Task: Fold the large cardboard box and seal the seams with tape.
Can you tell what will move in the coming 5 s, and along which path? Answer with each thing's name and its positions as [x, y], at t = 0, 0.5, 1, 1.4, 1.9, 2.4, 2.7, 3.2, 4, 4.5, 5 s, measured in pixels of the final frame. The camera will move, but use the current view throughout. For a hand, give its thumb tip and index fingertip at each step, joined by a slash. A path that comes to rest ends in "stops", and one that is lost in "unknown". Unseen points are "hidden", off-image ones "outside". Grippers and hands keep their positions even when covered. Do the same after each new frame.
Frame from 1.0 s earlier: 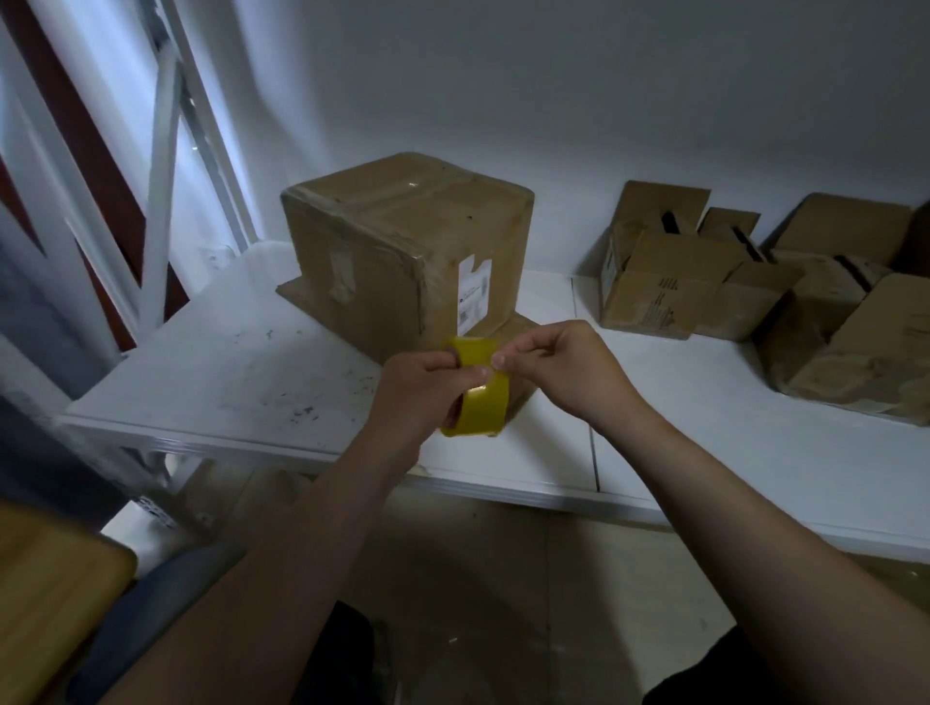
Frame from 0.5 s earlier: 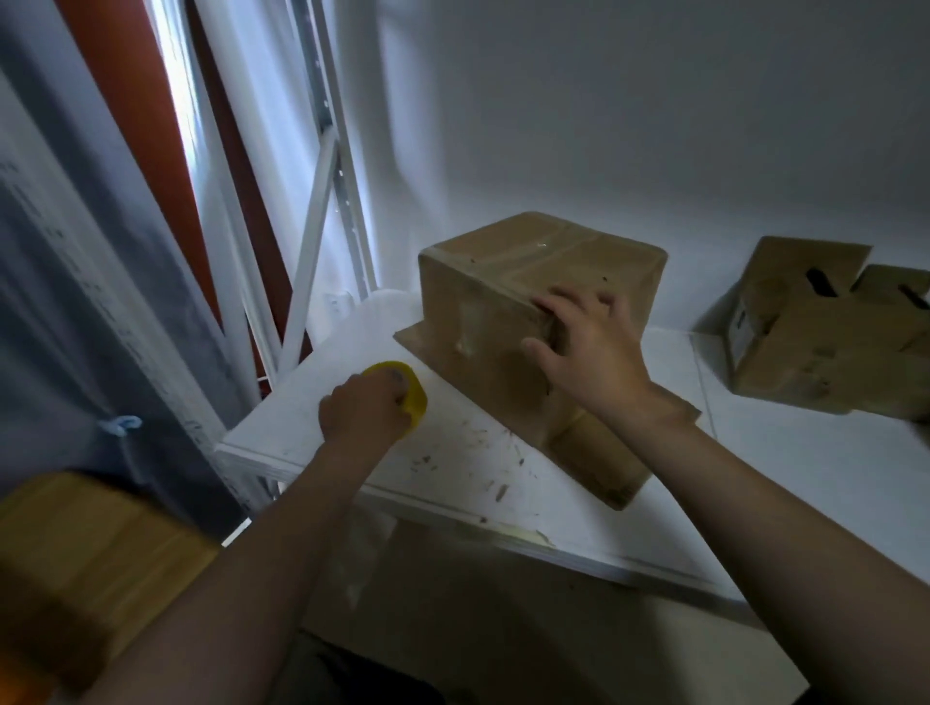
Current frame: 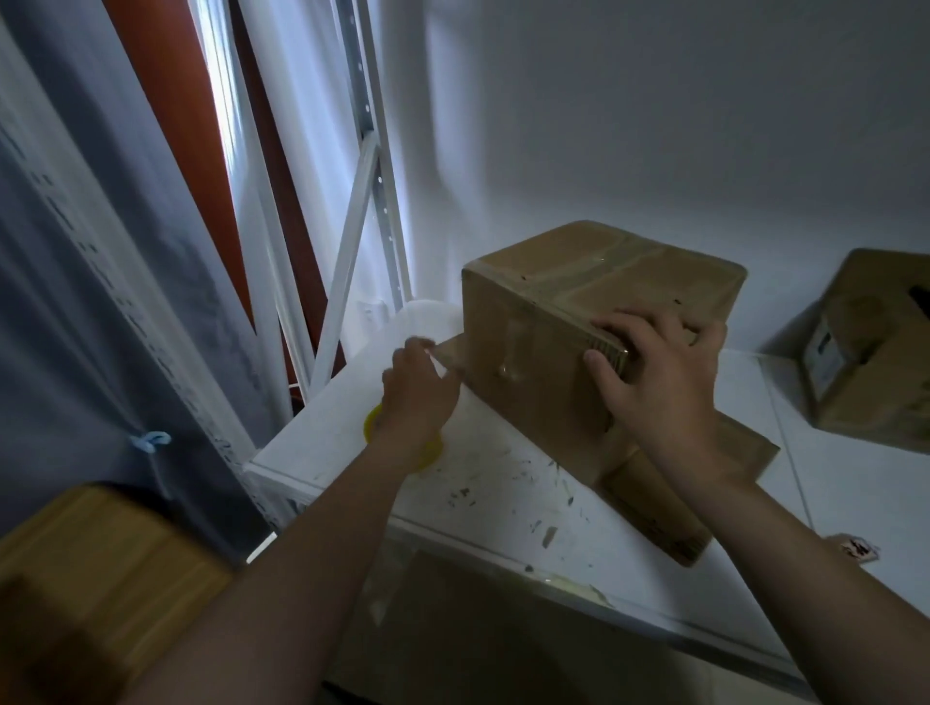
large brown cardboard box: [589, 342] [638, 351] [694, 383] [682, 381] [678, 376] [675, 375] [677, 372] [675, 369] [757, 389] [750, 312] [762, 398]
left hand: [461, 361]/[433, 344] [552, 304]/[509, 271] [630, 345]/[614, 304] [646, 330]/[602, 314] [599, 311]/[557, 284] [585, 311]/[540, 288] [698, 328]/[646, 321] [591, 307]/[556, 284] [596, 321]/[607, 334] [605, 355]/[567, 273] [647, 330]/[538, 232]
right hand: [588, 351]/[602, 318] [713, 369]/[712, 333] [768, 370]/[758, 334] [717, 353]/[713, 324] [810, 342]/[825, 301] [819, 341]/[886, 304] [701, 324]/[687, 312] [781, 320]/[799, 295] outside/[909, 342] [886, 370]/outside [895, 353]/outside

